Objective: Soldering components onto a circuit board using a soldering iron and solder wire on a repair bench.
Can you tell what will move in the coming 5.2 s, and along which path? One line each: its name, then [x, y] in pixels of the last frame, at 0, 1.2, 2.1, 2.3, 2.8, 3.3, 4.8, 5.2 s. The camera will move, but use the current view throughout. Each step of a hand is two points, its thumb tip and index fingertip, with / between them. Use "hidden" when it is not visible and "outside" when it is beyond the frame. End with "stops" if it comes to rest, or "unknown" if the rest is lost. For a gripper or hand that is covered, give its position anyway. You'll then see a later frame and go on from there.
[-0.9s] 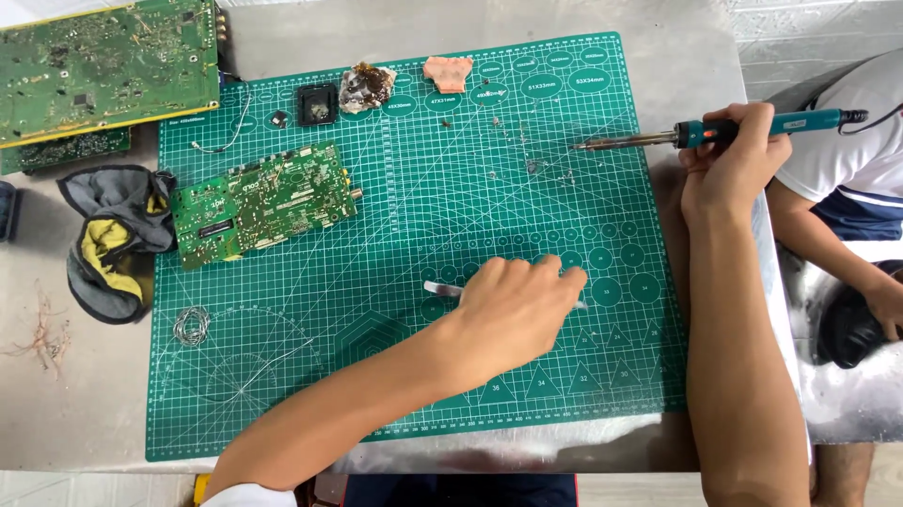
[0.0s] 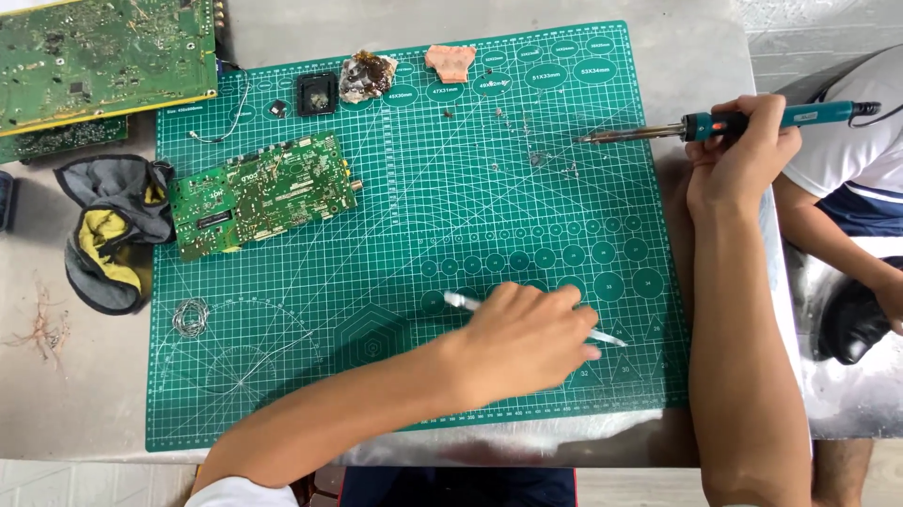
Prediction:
teal-handled soldering iron: [717, 125] [714, 128] [712, 126] [712, 127] [713, 131] [715, 130] [688, 224] [686, 224]
metal tweezers: [533, 320] [514, 355] [515, 358] [518, 362] [522, 377] [514, 371] [506, 350] [505, 351]
left hand: [589, 342]/[564, 335] [561, 352]/[596, 336] [561, 348]/[576, 343] [576, 345]/[572, 344] [586, 346]/[566, 359] [569, 348]/[572, 343] [540, 338]/[541, 361] [541, 336]/[549, 351]
right hand: [750, 101]/[749, 115] [742, 105]/[728, 121] [742, 104]/[731, 120] [742, 103]/[733, 120] [739, 107]/[728, 127] [745, 107]/[745, 121] [683, 187]/[681, 212] [677, 188]/[680, 215]

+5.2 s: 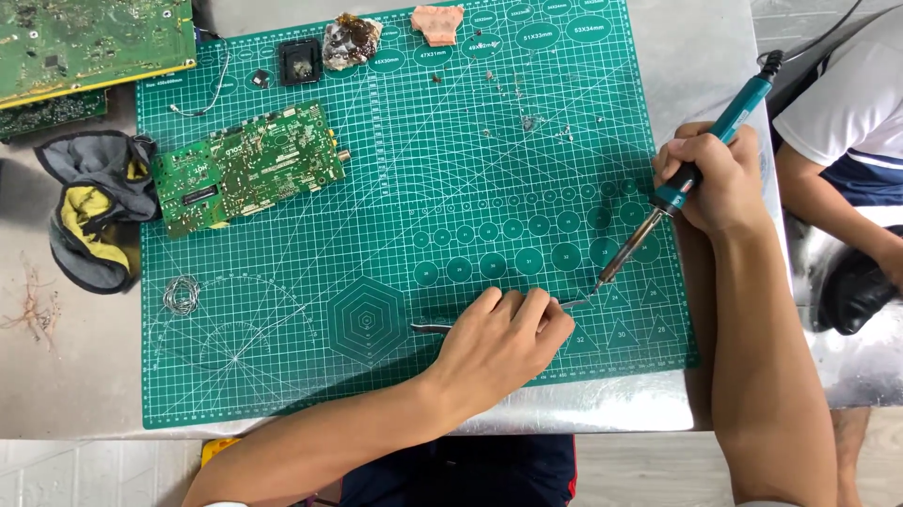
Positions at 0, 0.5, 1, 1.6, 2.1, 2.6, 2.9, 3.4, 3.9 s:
teal-handled soldering iron: [681, 184] [680, 184] [683, 181] [687, 178] [688, 176] [692, 168] [697, 161] [713, 141] [729, 133]
metal tweezers: [498, 318] [498, 322] [501, 324] [504, 325] [505, 326] [504, 321] [492, 312] [479, 287] [469, 230]
left hand: [534, 302]/[543, 317] [536, 308]/[540, 316] [542, 306]/[543, 320] [545, 307]/[543, 332] [550, 314]/[544, 331] [544, 310]/[545, 334] [523, 294]/[531, 319] [512, 271]/[523, 277] [500, 223]/[513, 229]
right hand: [673, 147]/[675, 175] [672, 147]/[672, 175] [678, 142]/[673, 172] [684, 140]/[680, 169] [687, 140]/[683, 167] [696, 129]/[691, 159] [706, 120]/[700, 152] [741, 98]/[734, 133] [758, 95]/[742, 119]

